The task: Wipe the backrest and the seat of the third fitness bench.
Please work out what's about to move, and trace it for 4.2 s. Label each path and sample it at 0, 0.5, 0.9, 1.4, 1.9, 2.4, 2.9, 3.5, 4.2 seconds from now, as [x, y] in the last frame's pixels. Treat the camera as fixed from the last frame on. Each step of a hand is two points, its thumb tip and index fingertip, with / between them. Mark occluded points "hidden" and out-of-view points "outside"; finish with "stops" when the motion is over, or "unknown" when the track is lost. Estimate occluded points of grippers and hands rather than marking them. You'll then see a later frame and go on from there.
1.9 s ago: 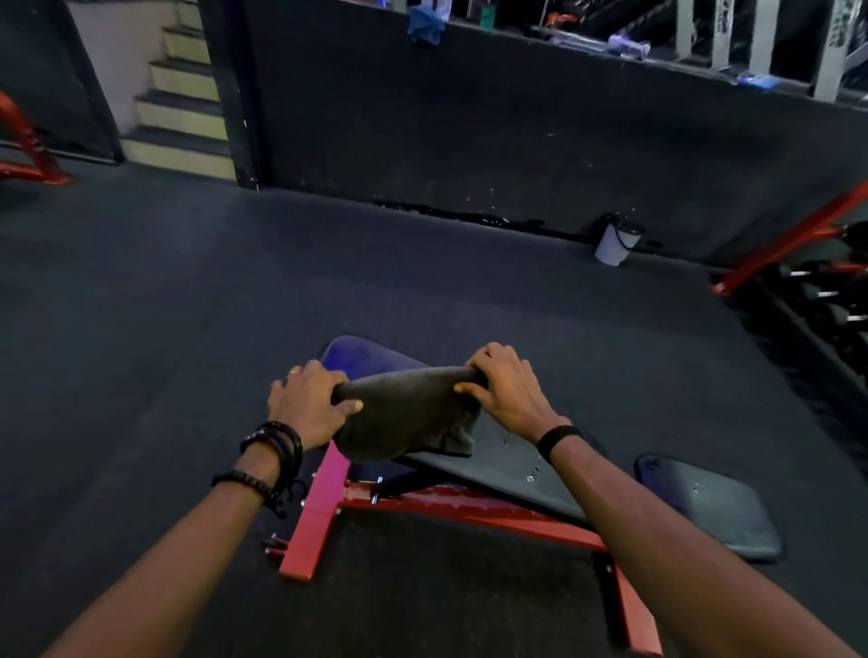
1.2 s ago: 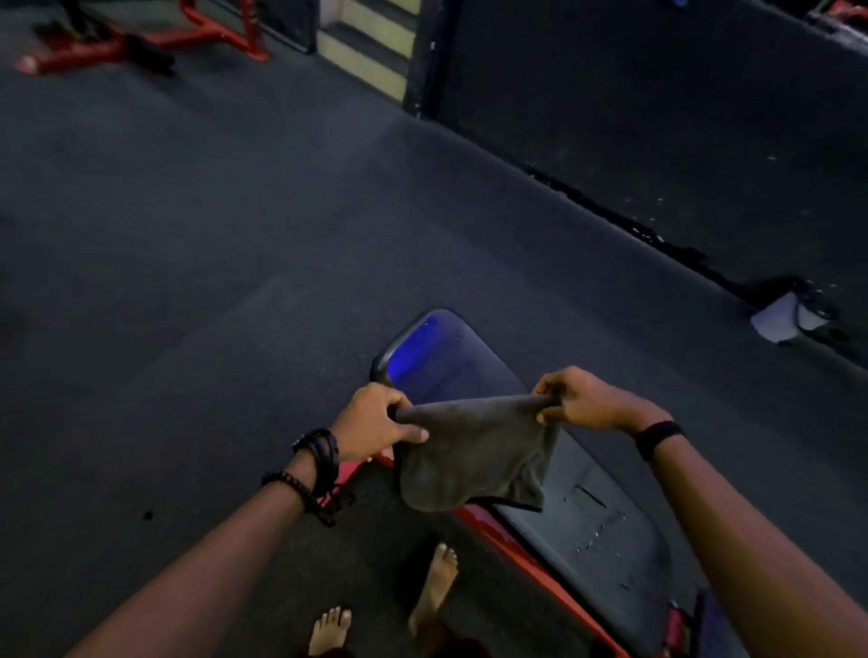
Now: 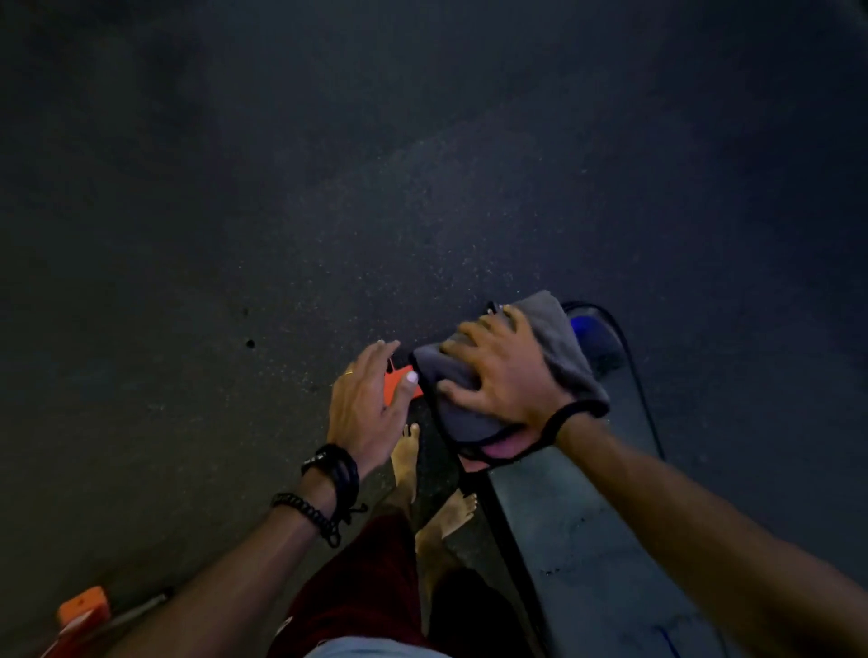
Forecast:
gray and pink cleaning cloth: [510, 377] [564, 331] [563, 329] [627, 390] [634, 431] [562, 492] [528, 495] [559, 549] [559, 563]
left hand: [412, 370]/[396, 341] [424, 344]/[408, 329] [428, 340]/[411, 322] [548, 333]/[535, 302] [574, 335]/[590, 304] [573, 337]/[590, 306] [574, 337]/[593, 304] [577, 340]/[593, 306] [571, 344]/[587, 310]
right hand: [447, 375]/[460, 355] [547, 272]/[563, 296] [544, 282]/[561, 299] [647, 376]/[642, 381] [608, 395]/[632, 389] [535, 447]/[556, 441] [510, 450]/[532, 450] [582, 505]/[587, 521] [615, 561]/[595, 589]

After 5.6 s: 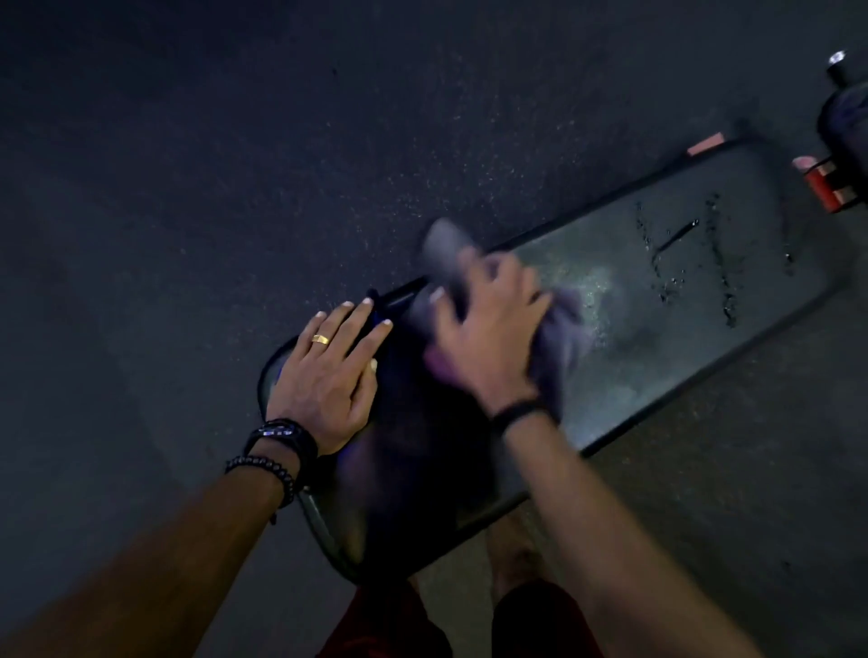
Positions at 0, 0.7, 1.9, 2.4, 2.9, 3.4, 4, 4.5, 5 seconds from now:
gray and pink cleaning cloth: [495, 319] [537, 249] [557, 227] [641, 216] [667, 259] [698, 326] [632, 388] [639, 388] [654, 374]
left hand: [367, 366]/[377, 327] [370, 360]/[378, 322] [369, 364]/[376, 326] [368, 364]/[377, 324] [368, 362]/[377, 322] [369, 355]/[376, 319] [387, 364]/[385, 336] [600, 291]/[608, 262] [593, 293]/[606, 261]
right hand: [451, 295]/[471, 267] [506, 242]/[520, 212] [514, 223]/[546, 199] [608, 210]/[650, 200] [631, 251]/[673, 242] [680, 311]/[733, 307] [615, 363]/[688, 369] [613, 386]/[671, 382] [615, 363]/[663, 355]

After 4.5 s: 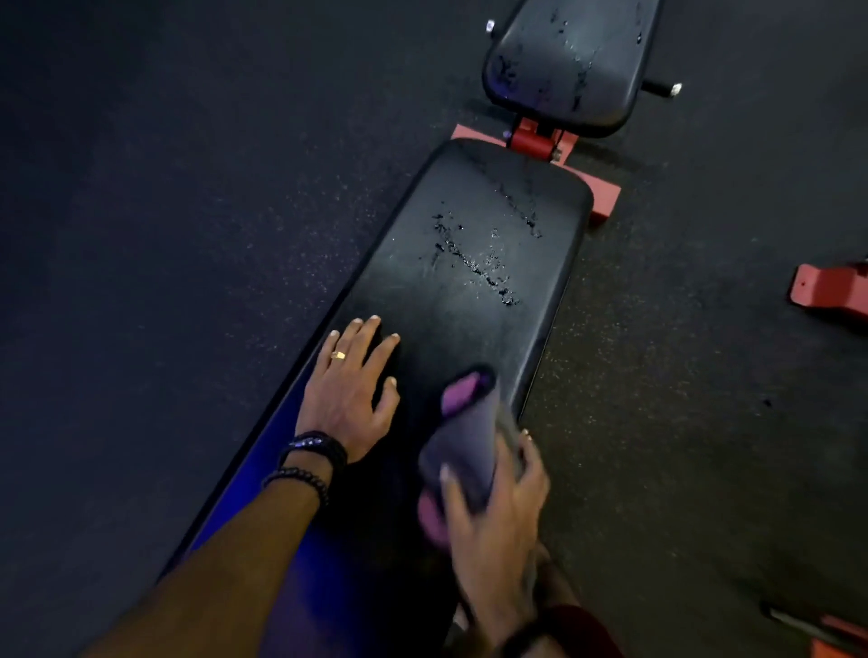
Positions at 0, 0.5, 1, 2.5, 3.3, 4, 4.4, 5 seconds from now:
gray and pink cleaning cloth: [468, 454] [477, 426] [490, 305] [433, 175] [466, 317] [530, 297] [555, 258] [552, 211]
left hand: [389, 382]/[388, 343] [390, 382]/[389, 341] [388, 384]/[388, 342] [392, 383]/[389, 342] [390, 388]/[387, 347] [417, 320]/[408, 291] [443, 283]/[438, 244] [442, 284]/[439, 245]
right hand: [442, 473]/[493, 424] [439, 442]/[476, 399] [453, 307]/[488, 279] [401, 180]/[419, 166] [431, 337]/[451, 297] [510, 292]/[535, 276] [515, 283]/[569, 273] [532, 234]/[566, 211]

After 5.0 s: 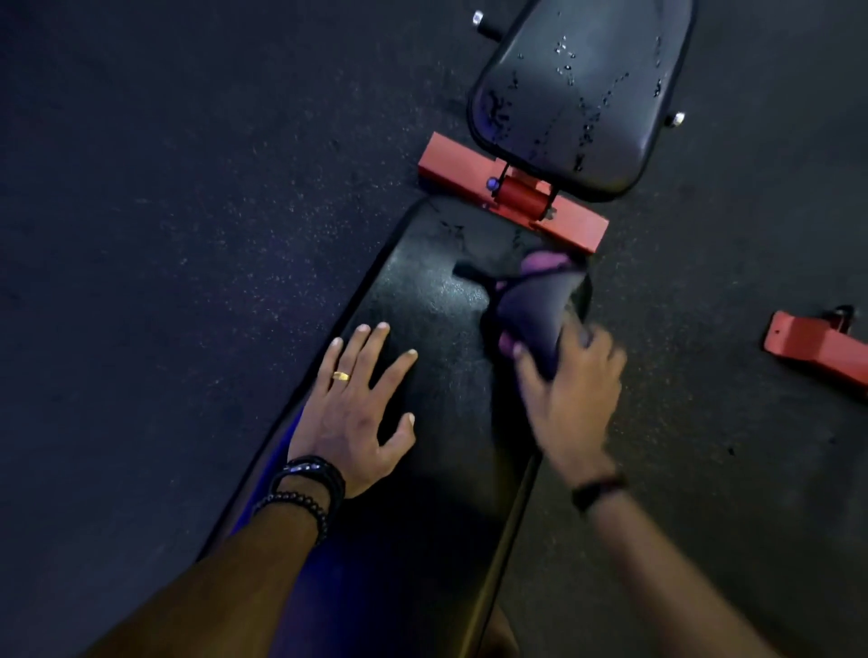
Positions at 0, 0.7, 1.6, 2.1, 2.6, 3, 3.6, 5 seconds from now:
gray and pink cleaning cloth: [547, 319] [533, 277] [418, 238] [411, 206] [504, 197] [502, 223] [520, 340] [571, 235]
right hand: [520, 348]/[563, 316] [496, 284]/[532, 264] [384, 275]/[404, 242] [346, 220]/[392, 208] [472, 205]/[512, 202] [461, 232]/[507, 212] [485, 362]/[530, 333] [542, 238]/[585, 224]

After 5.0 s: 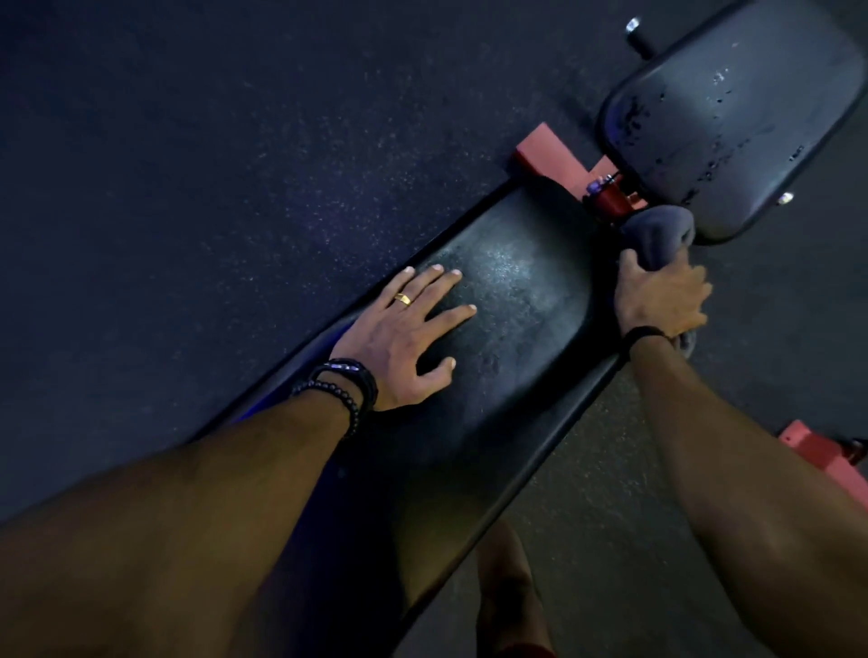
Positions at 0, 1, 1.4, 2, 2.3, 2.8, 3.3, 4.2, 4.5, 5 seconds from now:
gray and pink cleaning cloth: [658, 261] outside outside outside outside outside [733, 102] [768, 26] [659, 90] [666, 77]
left hand: [450, 358]/[467, 301] [721, 269]/[675, 222] [796, 153]/[728, 128] [867, 92]/[817, 113] outside outside outside/[828, 175] [751, 185]/[743, 232] stops
right hand: [630, 253]/[674, 256] outside outside outside outside outside [755, 168]/[672, 138] [795, 51]/[738, 74] [671, 110]/[621, 114] [674, 98]/[630, 97]

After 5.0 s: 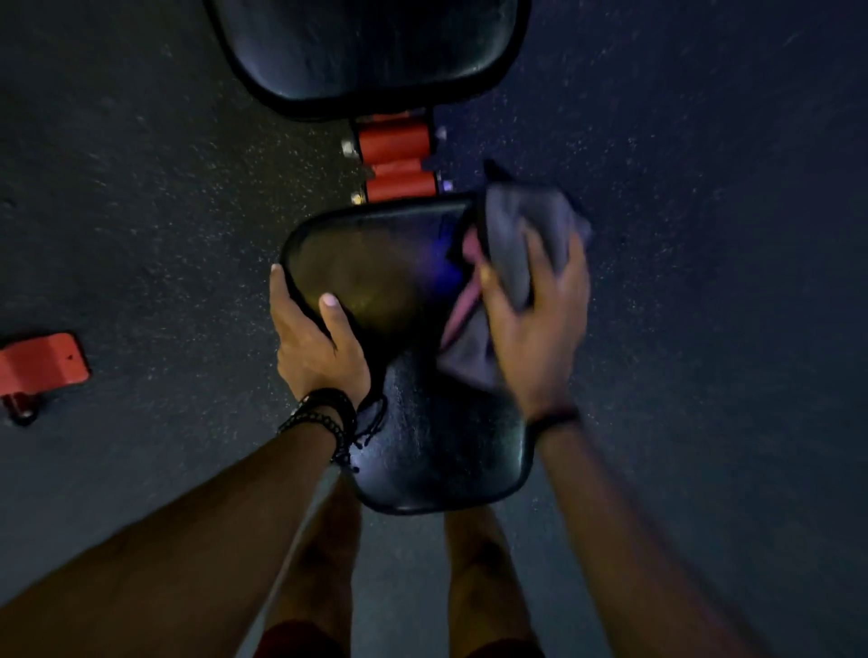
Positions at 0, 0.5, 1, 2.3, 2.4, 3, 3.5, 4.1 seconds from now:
gray and pink cleaning cloth: [513, 282] [480, 230] [359, 236] [355, 404] [328, 369] [497, 298] [505, 269] [511, 296]
left hand: [325, 292]/[278, 267] [330, 291]/[283, 267] [318, 297]/[276, 265] [190, 353]/[189, 318] [195, 349]/[188, 317] [331, 317]/[303, 265] [394, 281]/[380, 226] [394, 282]/[382, 227]
right hand: [484, 275]/[520, 230] [422, 201]/[441, 161] [295, 242]/[292, 195] [301, 450]/[289, 408] [253, 417]/[243, 372] [443, 286]/[498, 240] [503, 244]/[555, 213] [501, 286]/[548, 250]

